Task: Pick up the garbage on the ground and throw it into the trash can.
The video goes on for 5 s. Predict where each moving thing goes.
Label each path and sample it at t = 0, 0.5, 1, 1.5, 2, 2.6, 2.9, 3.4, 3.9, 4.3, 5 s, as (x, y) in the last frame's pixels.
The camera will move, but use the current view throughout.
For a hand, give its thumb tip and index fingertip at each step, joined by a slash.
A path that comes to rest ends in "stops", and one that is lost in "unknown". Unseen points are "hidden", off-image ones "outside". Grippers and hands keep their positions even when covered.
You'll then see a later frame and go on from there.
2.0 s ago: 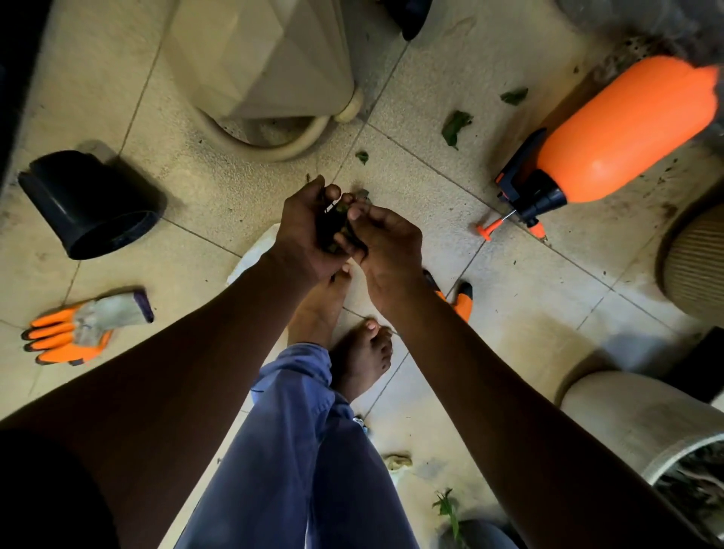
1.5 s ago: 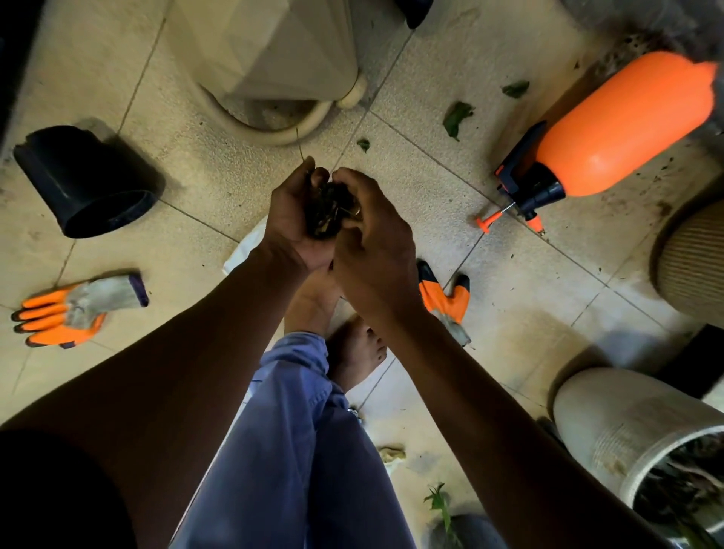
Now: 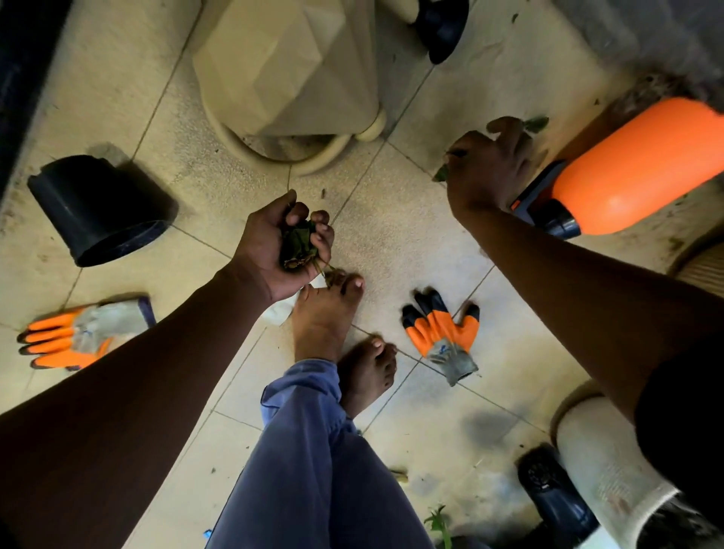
bunch of dead leaves and twigs: (297, 245) (316, 252) (329, 236) (304, 250) (234, 266) (222, 292) (236, 287) (357, 285) (396, 288) (413, 302) (362, 331)
large green leaf piece: (445, 170) (503, 148) (385, 190) hidden hidden hidden hidden hidden hidden hidden hidden
narrow green leaf piece: (536, 123) (530, 126) (390, 182) hidden hidden hidden hidden hidden hidden hidden hidden
beige watering can: (292, 70) (292, 70) (292, 70) (292, 70) (292, 70) outside outside stops
orange spray bottle: (633, 170) (633, 170) (633, 170) (633, 170) (633, 170) (633, 170) (633, 170) (633, 170) (654, 195) (666, 288) (573, 292)
left hand: (296, 198)/(289, 226) (321, 204)/(313, 231) (329, 193)/(327, 216) (291, 217)/(297, 232) (211, 233)/(202, 255) (207, 253)/(193, 282) (224, 247)/(208, 275) (360, 240)/(349, 263) (408, 250)/(399, 267) (427, 264)/(419, 281) (381, 291)/(371, 306)
right hand: (454, 159)/(460, 155) (472, 307)/(430, 302) (462, 249)/(404, 252) (305, 249)/(312, 254) (308, 165)/(325, 163) (271, 59)/(276, 62) (312, 108)/(300, 99) (512, 254)/(505, 280) (469, 307)/(418, 300) (466, 307)/(416, 301) (463, 310)/(427, 302)

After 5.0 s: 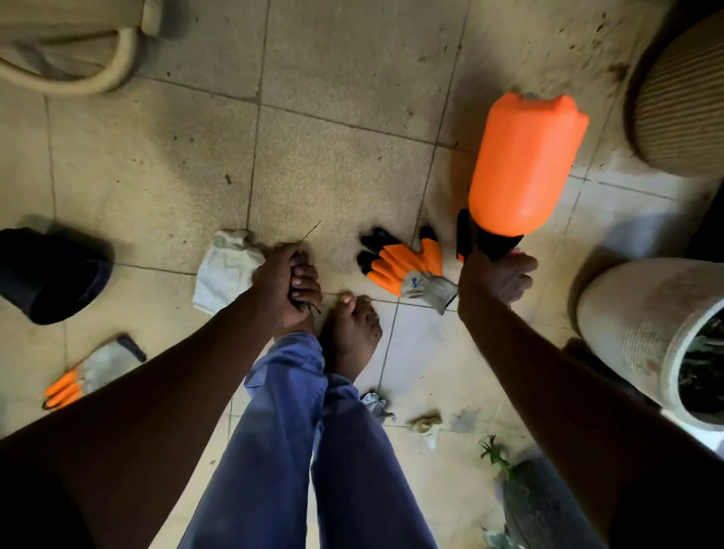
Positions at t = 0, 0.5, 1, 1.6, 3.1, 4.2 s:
bunch of dead leaves and twigs: (299, 289) (285, 325) (208, 383) (168, 451) (130, 494) (241, 515)
orange and grey glove: (407, 269) (395, 249) (403, 148) (403, 148) hidden hidden
white tissue: (226, 272) (226, 272) (226, 272) (184, 226) (70, 268) hidden
left hand: (305, 245)/(294, 261) (284, 281)/(274, 308) (188, 334)/(168, 369) (151, 412)/(127, 452) (105, 467)/(78, 513) (250, 493)/(234, 513)
right hand: (411, 235)/(385, 245) (407, 277)/(415, 277) (306, 290)/(306, 266) (217, 280)/(238, 240) (20, 300)/(13, 289) (352, 438)/(398, 409)

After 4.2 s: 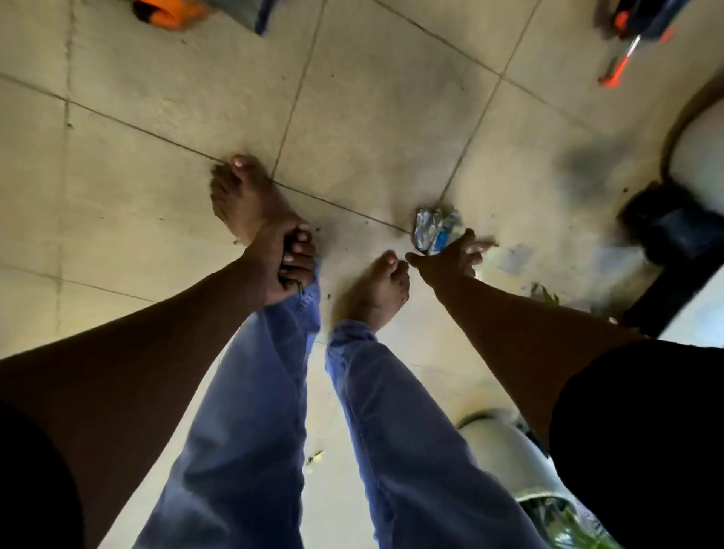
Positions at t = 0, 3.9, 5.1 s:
bunch of dead leaves and twigs: (291, 260) outside hidden
left hand: (310, 230)/(295, 236) outside outside
right hand: (395, 257)/(447, 240) outside (293, 522)/(290, 497)

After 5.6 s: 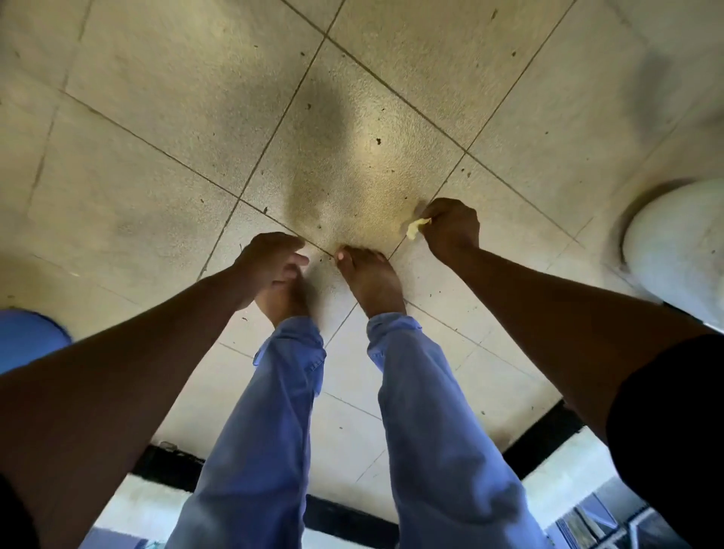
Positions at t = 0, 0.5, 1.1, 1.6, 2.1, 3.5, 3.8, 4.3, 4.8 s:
pale yellow scrap: (416, 228) (355, 170) hidden hidden hidden hidden hidden hidden hidden
left hand: (305, 238)/(307, 247) (366, 121)/(387, 160) outside outside/(402, 15) outside outside outside outside outside
right hand: (422, 230)/(421, 221) (349, 198)/(351, 175) outside outside outside outside outside outside outside

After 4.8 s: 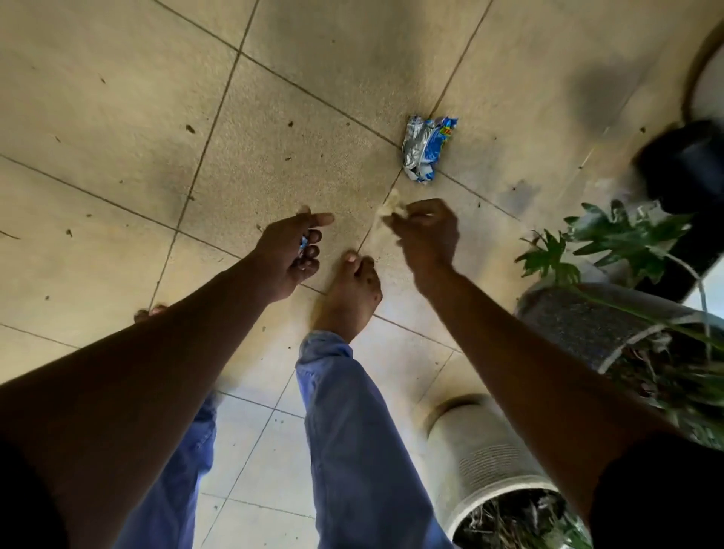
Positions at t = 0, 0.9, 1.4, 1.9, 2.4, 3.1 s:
blue and silver foil wrapper: (425, 147) (414, 150) (278, 111) outside (194, 9) hidden
left hand: (311, 211)/(330, 222) (267, 227)/(288, 241) (260, 85)/(271, 97) unknown
right hand: (376, 219)/(401, 214) (404, 165)/(428, 144) (283, 137)/(291, 116) outside outside outside

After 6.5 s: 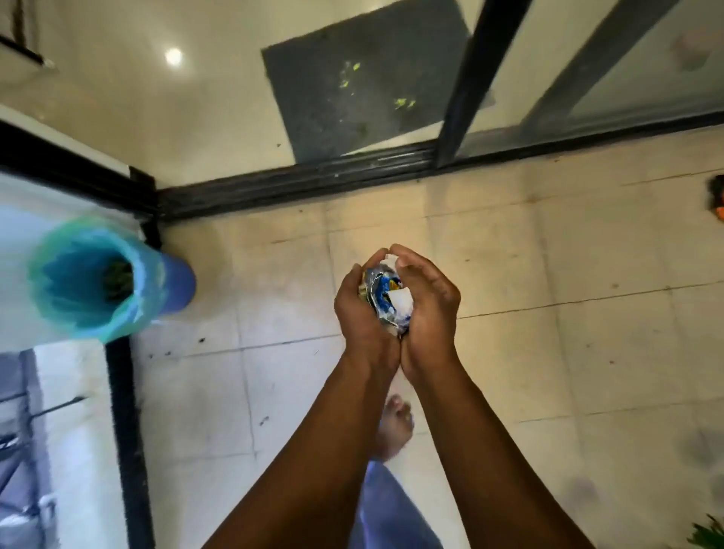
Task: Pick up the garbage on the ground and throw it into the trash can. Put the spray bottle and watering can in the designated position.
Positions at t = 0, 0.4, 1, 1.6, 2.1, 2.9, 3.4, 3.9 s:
white tissue: (400, 301) (224, 328) (130, 292) (105, 284) (105, 284) hidden hidden hidden
blue and silver foil wrapper: (382, 294) (204, 330) (113, 301) (100, 299) (100, 299) hidden hidden hidden

